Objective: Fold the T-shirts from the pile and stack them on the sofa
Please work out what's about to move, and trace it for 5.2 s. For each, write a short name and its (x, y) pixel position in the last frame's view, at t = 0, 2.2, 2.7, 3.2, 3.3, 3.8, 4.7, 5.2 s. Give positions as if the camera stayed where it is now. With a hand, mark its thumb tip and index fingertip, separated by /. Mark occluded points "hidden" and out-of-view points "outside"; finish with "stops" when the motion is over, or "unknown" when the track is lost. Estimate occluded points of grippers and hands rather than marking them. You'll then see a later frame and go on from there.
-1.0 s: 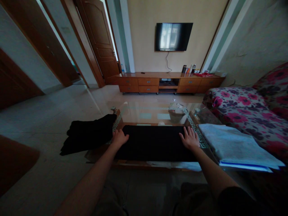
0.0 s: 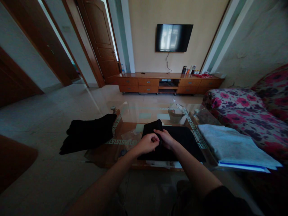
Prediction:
black T-shirt: (170, 143) (162, 142) (162, 143) (161, 143) (161, 143) (164, 146) (160, 151) (160, 153)
left hand: (161, 144)/(161, 143) (167, 156)/(171, 159) (171, 161)/(173, 171) (172, 164)/(173, 176) (171, 164)/(172, 179) (167, 165)/(168, 169) (148, 130)/(149, 133) (151, 131)/(150, 130)

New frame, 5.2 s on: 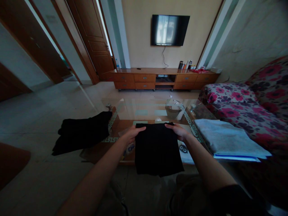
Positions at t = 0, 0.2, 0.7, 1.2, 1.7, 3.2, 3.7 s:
black T-shirt: (158, 149) (156, 126) (152, 130) (152, 131) (151, 132) (152, 143) (154, 143)
left hand: (147, 128)/(147, 126) (142, 113)/(141, 111) (137, 146)/(141, 143) (149, 147)/(154, 140) (147, 151)/(154, 144) (146, 143)/(144, 130) (144, 141)/(144, 133)
right hand: (165, 125)/(165, 126) (173, 112)/(172, 111) (172, 145)/(168, 141) (160, 150)/(157, 142) (158, 151)/(154, 146) (161, 139)/(163, 132) (165, 138)/(170, 132)

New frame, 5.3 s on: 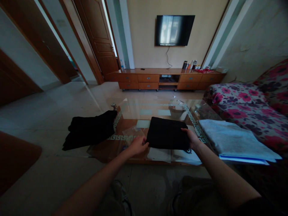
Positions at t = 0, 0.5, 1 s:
left hand: (148, 145)/(147, 143) (147, 141)/(147, 139) (143, 135)/(142, 133)

